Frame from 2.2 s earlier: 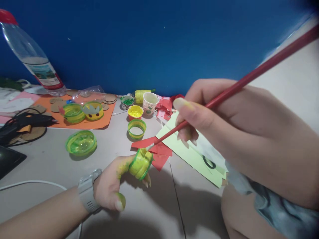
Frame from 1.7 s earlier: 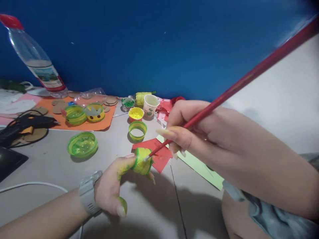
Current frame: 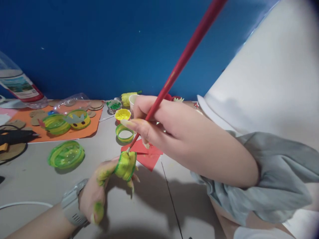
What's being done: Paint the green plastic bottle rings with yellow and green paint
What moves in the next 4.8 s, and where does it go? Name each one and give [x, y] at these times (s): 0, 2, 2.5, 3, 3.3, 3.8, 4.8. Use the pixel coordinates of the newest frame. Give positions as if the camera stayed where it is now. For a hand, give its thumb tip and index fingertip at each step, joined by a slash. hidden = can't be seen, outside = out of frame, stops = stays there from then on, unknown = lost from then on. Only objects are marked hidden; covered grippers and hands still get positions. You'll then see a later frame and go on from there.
red-handled paintbrush: [165, 90] [165, 94] [168, 95] [161, 100] [166, 98] stops
wide yellow-green painted plastic ring: [126, 166] [123, 157] [123, 159] [122, 162] [122, 164] [122, 164] [120, 161]
left hand: [94, 211]/[132, 166] [93, 178]/[130, 153] unknown
right hand: [128, 118]/[150, 129] [122, 133]/[138, 147] [132, 120]/[140, 135] [122, 128]/[139, 144] [127, 126]/[145, 138] [127, 124]/[143, 137] [126, 123]/[141, 139]

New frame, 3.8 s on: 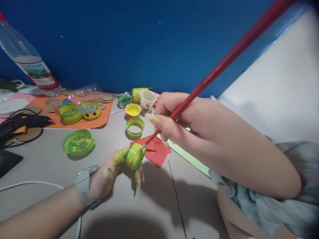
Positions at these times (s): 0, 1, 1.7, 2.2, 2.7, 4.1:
red-handled paintbrush: [198, 90] [195, 90] [196, 84] [229, 103] [213, 99] [204, 90]
left hand: [101, 170]/[142, 166] [100, 164]/[139, 163] [110, 179]/[142, 171] [115, 178]/[142, 161] [113, 188]/[143, 164] [112, 191]/[145, 167]
right hand: [151, 116]/[164, 131] [150, 115]/[163, 132] [157, 109]/[161, 121] [174, 124]/[177, 136] [160, 132]/[168, 142] [163, 114]/[168, 126]

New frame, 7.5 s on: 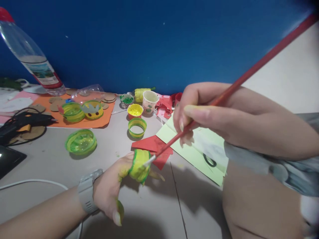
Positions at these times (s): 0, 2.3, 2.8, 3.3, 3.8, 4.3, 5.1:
red-handled paintbrush: [227, 94] [223, 92] [224, 89] [255, 65] hidden [190, 81] [191, 83]
wide yellow-green painted plastic ring: [140, 166] [139, 163] [138, 163] [140, 158] [138, 162] [139, 165] [142, 169]
left hand: outside/[163, 179] [112, 209]/[155, 177] [115, 205]/[154, 178] outside/[159, 162] outside/[159, 174] unknown
right hand: [180, 113]/[185, 128] [176, 120]/[177, 131] [175, 118]/[173, 131] [192, 81]/[178, 93] [179, 104]/[179, 135] [149, 124]/[158, 141] [158, 111]/[162, 133]

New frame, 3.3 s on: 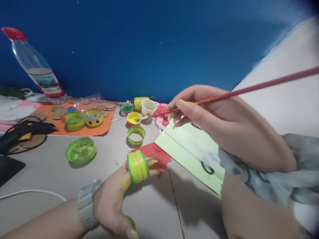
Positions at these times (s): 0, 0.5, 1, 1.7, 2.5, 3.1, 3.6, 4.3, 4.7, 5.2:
red-handled paintbrush: [223, 97] [210, 97] [177, 106] [178, 107] [187, 109] [179, 106] [179, 105] [197, 97] [187, 113] [181, 108]
wide yellow-green painted plastic ring: [138, 167] [136, 171] [137, 174] [139, 178] [139, 176] [141, 177] [141, 177] [140, 177] [140, 181] [143, 189]
left hand: outside/[156, 170] outside/[155, 182] unknown
right hand: [179, 104]/[170, 111] [167, 126]/[169, 149] [145, 139]/[153, 153] [153, 128]/[157, 146] [145, 154]/[152, 172] [145, 139]/[153, 159] [148, 132]/[158, 151] [167, 109]/[169, 124] [157, 130]/[164, 150] [155, 128]/[158, 141]

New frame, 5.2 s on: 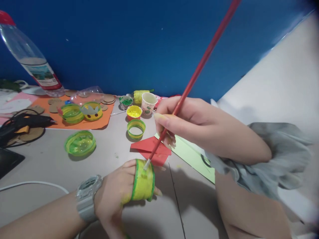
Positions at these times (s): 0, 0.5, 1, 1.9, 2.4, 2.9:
red-handled paintbrush: [185, 94] [182, 94] [190, 80] [202, 100] [203, 100] [224, 74]
wide yellow-green painted plastic ring: [143, 181] [143, 183] [146, 189] [150, 198] [149, 203] hidden
left hand: outside/[160, 199] outside/[165, 190] outside/[167, 193] [144, 216]/[172, 212] outside/[175, 219] unknown
right hand: [156, 116]/[160, 131] [157, 113]/[159, 126] [165, 99]/[168, 113] [170, 141]/[175, 166] [171, 128]/[183, 150] [187, 85]/[193, 108]

